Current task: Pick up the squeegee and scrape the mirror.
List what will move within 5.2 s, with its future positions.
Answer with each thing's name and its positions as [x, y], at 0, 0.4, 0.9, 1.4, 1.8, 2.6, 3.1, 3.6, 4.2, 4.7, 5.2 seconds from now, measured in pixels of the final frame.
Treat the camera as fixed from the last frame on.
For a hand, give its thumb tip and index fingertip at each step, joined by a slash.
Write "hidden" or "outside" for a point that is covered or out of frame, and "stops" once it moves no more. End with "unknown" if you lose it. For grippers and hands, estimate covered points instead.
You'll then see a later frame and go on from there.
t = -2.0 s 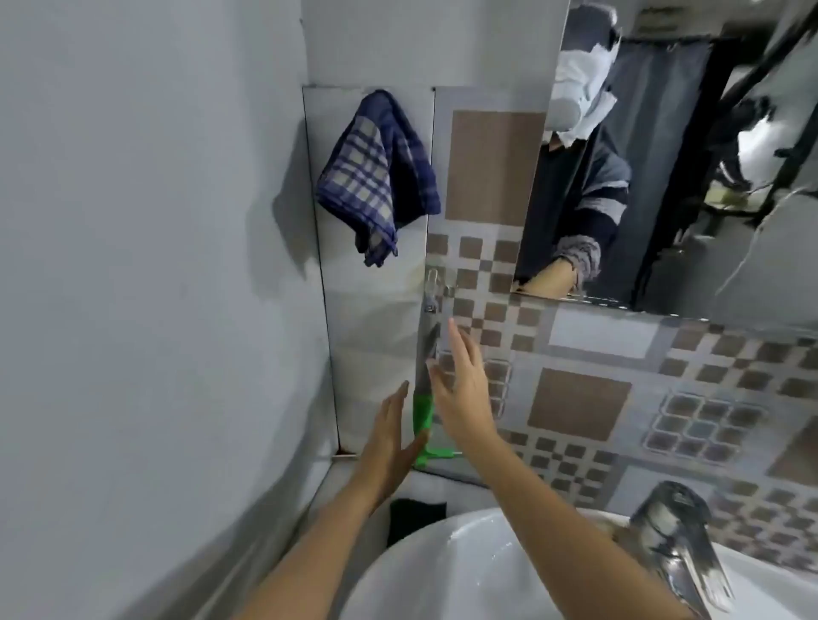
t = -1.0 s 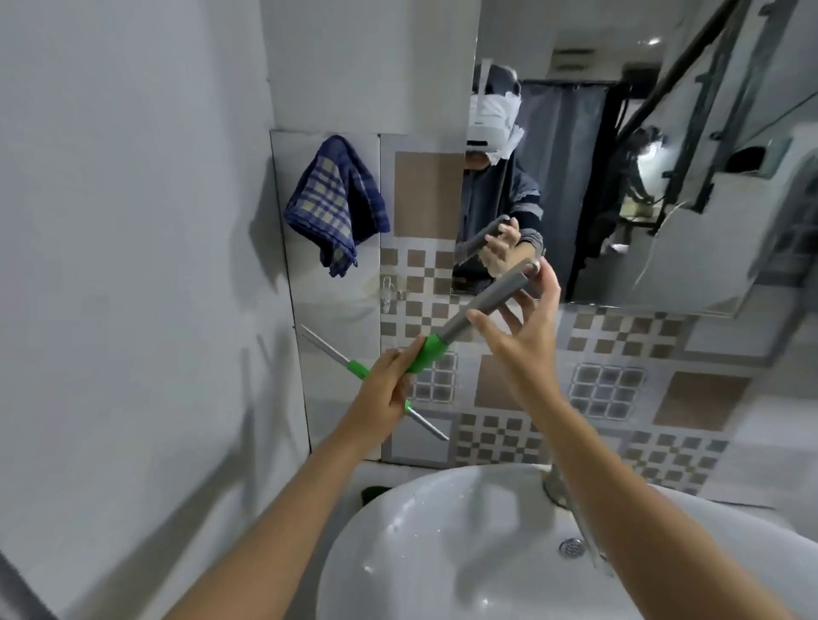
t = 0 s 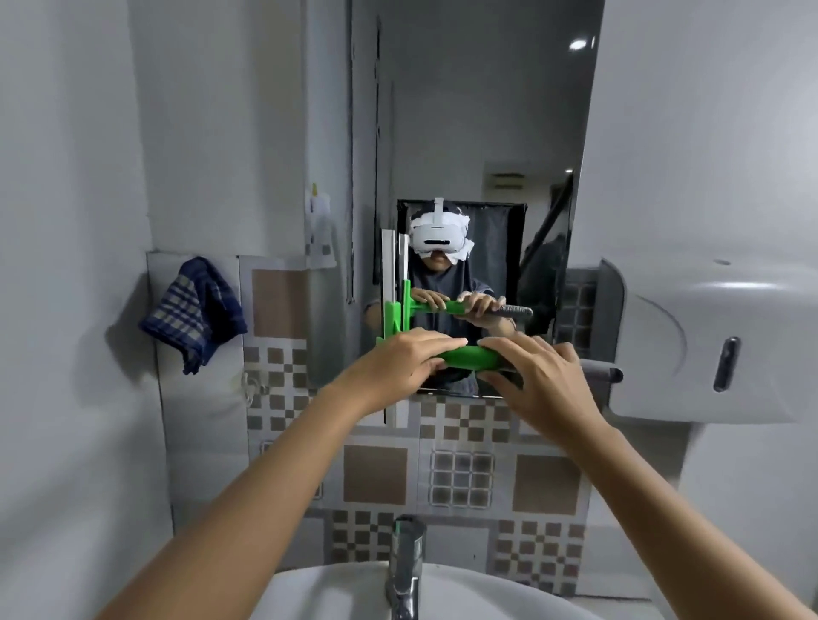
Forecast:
green and grey squeegee: [468, 358] [431, 224] [398, 87] [361, 57] [371, 48] [515, 48] [534, 103] [460, 136] [379, 145] [393, 172] [439, 167]
left hand: [440, 358]/[463, 329] [376, 220]/[359, 180] [341, 227]/[324, 198] [339, 226]/[321, 194] [339, 229]/[322, 197] [340, 225]/[323, 198] [358, 244]/[324, 198] [359, 253]/[324, 199] [355, 265]/[325, 212] [359, 286]/[326, 239] [366, 286]/[329, 245]
right hand: [481, 378]/[480, 343] [462, 245]/[463, 219] [434, 95]/[430, 72] [386, 56]/[383, 47] [397, 43]/[397, 54] [544, 63]/[542, 72] [536, 135]/[540, 152] [448, 155]/[447, 178] [373, 170]/[390, 182] [399, 201]/[417, 190] [458, 182]/[467, 163]

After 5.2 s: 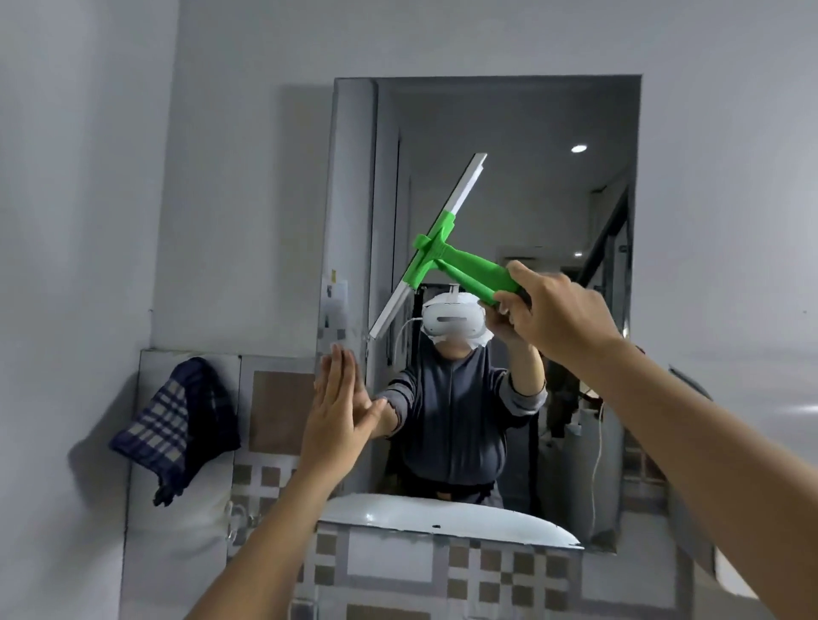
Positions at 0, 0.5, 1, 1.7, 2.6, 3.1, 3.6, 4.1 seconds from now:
green and grey squeegee: [478, 268] [547, 296] [572, 361] [441, 400] [411, 384] [439, 385] [486, 387] [555, 398]
left hand: [387, 399]/[347, 348] [384, 399]/[344, 350] [382, 405]/[346, 351] [342, 441]/[316, 383] [373, 481]/[333, 420] [371, 480]/[332, 423] [374, 470]/[328, 418] [379, 343]/[361, 302]
right hand: [500, 284]/[508, 264] [573, 318]/[581, 298] [576, 401]/[599, 374] [418, 417]/[407, 440] [403, 424]/[435, 398] [449, 423]/[476, 394] [517, 419]/[523, 383] [589, 436]/[593, 396]

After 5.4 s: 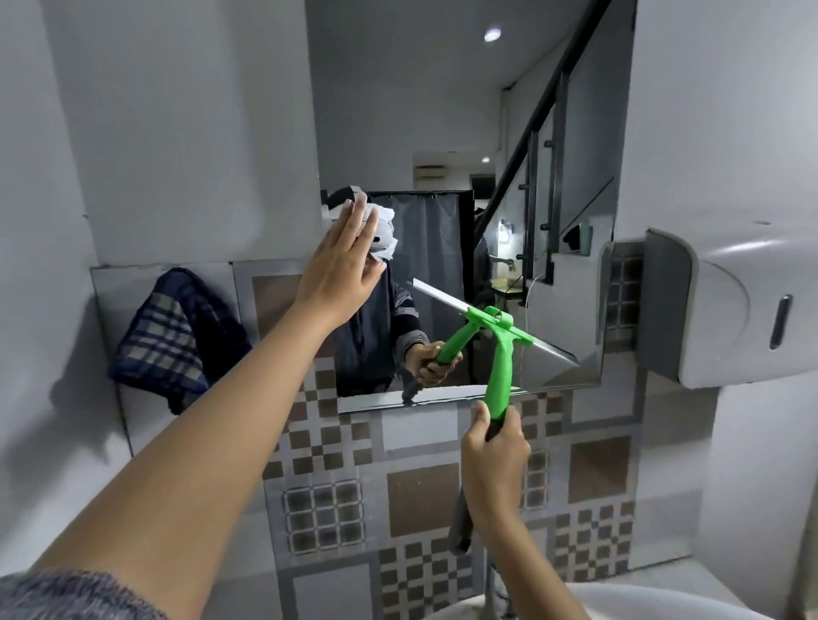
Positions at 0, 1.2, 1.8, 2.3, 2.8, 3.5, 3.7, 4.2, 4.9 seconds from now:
green and grey squeegee: [500, 375] [434, 401] [513, 401] [551, 416] [571, 441] [595, 478] [568, 450] [468, 455] [308, 465]
left hand: [379, 259]/[370, 204] [372, 295]/[359, 243] [391, 334]/[361, 294] [399, 336]/[366, 299] [401, 335]/[367, 301] [395, 343]/[371, 302] [421, 343]/[401, 309] [441, 468]/[452, 429] [315, 491]/[315, 471]
right hand: [476, 405]/[473, 418] [439, 435]/[454, 422] [537, 441]/[546, 412] [567, 459]/[575, 434] [577, 481]/[586, 467] [603, 521]/[612, 516] [584, 500]/[589, 489] [494, 464]/[477, 434] [308, 427]/[358, 354]

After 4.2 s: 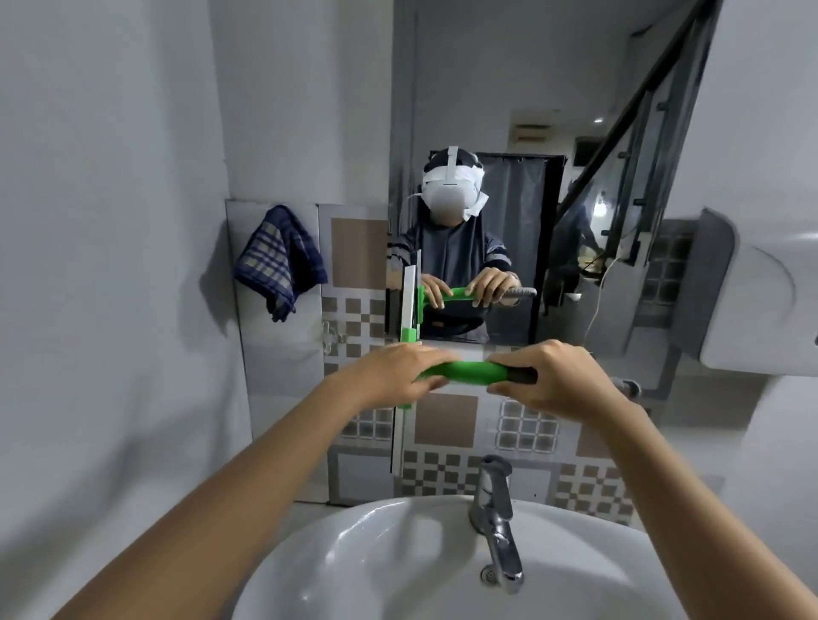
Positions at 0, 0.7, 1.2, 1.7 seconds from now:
green and grey squeegee: [468, 372] [351, 357] [304, 425] [309, 454]
left hand: [445, 377]/[462, 354] [354, 374]/[356, 364] [305, 451]/[301, 426] [313, 478]/[307, 457]
right hand: [484, 379]/[478, 358] [355, 331]/[398, 284] [300, 409]/[326, 358] [305, 437]/[324, 389]

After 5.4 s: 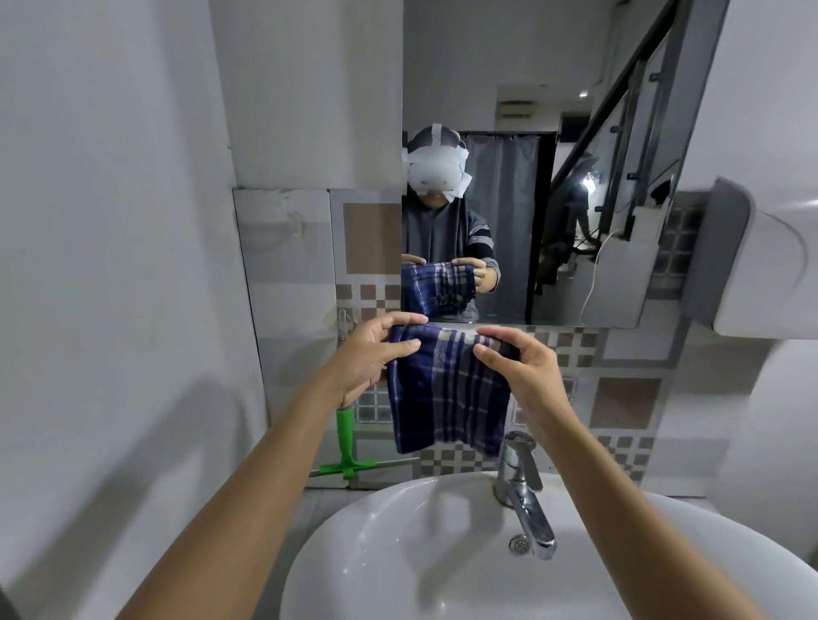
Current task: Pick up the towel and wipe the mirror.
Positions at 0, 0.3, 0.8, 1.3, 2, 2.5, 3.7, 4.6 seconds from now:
blue plaid towel: [450, 387] [503, 380] [551, 319] [528, 111] [510, 24] [495, 17] outside [472, 10]
left hand: [420, 346]/[430, 323] [462, 334]/[451, 319] [515, 298]/[508, 253] [496, 89]/[487, 29] outside outside [446, 87]/[428, 31] [448, 155]/[426, 98]
right hand: [473, 350]/[473, 332] [521, 334]/[525, 318] [577, 273]/[577, 264] [560, 52]/[561, 36] outside outside outside [447, 63]/[432, 9]

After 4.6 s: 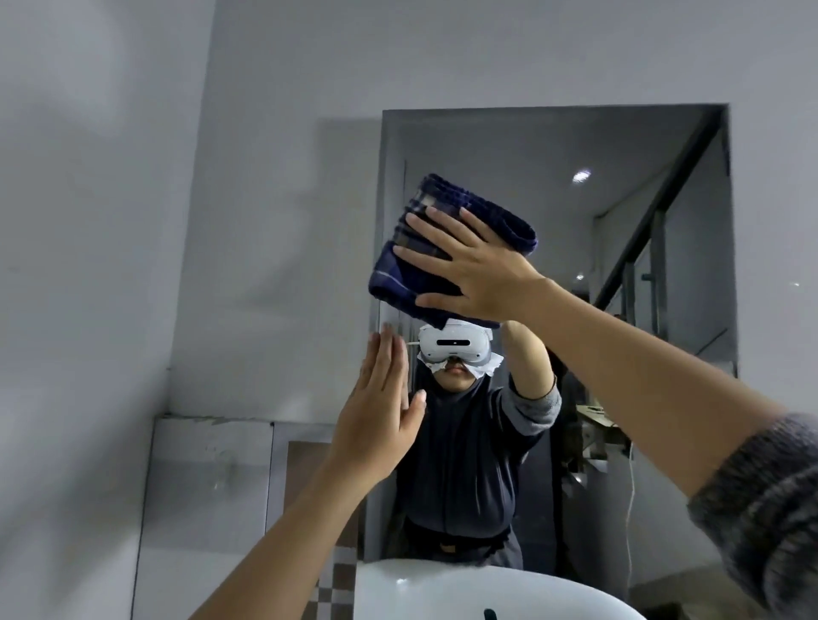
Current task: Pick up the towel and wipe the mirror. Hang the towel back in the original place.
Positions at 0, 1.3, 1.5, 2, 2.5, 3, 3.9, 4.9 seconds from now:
blue plaid towel: [447, 249] [492, 357] [599, 371] [632, 459] [461, 507] [625, 610] [587, 619] outside
left hand: [425, 391]/[396, 331] [424, 519]/[394, 453] [420, 506]/[398, 445] [429, 333]/[413, 283] [429, 336]/[413, 285] [440, 374]/[422, 322] [495, 580]/[488, 556] [664, 601]/[667, 583]
right hand: [421, 296]/[405, 247] [460, 416]/[444, 356] [552, 407]/[550, 340] [578, 420]/[637, 394] [431, 559]/[418, 493] [572, 557]/[631, 538] outside/[533, 580] outside/[729, 617]

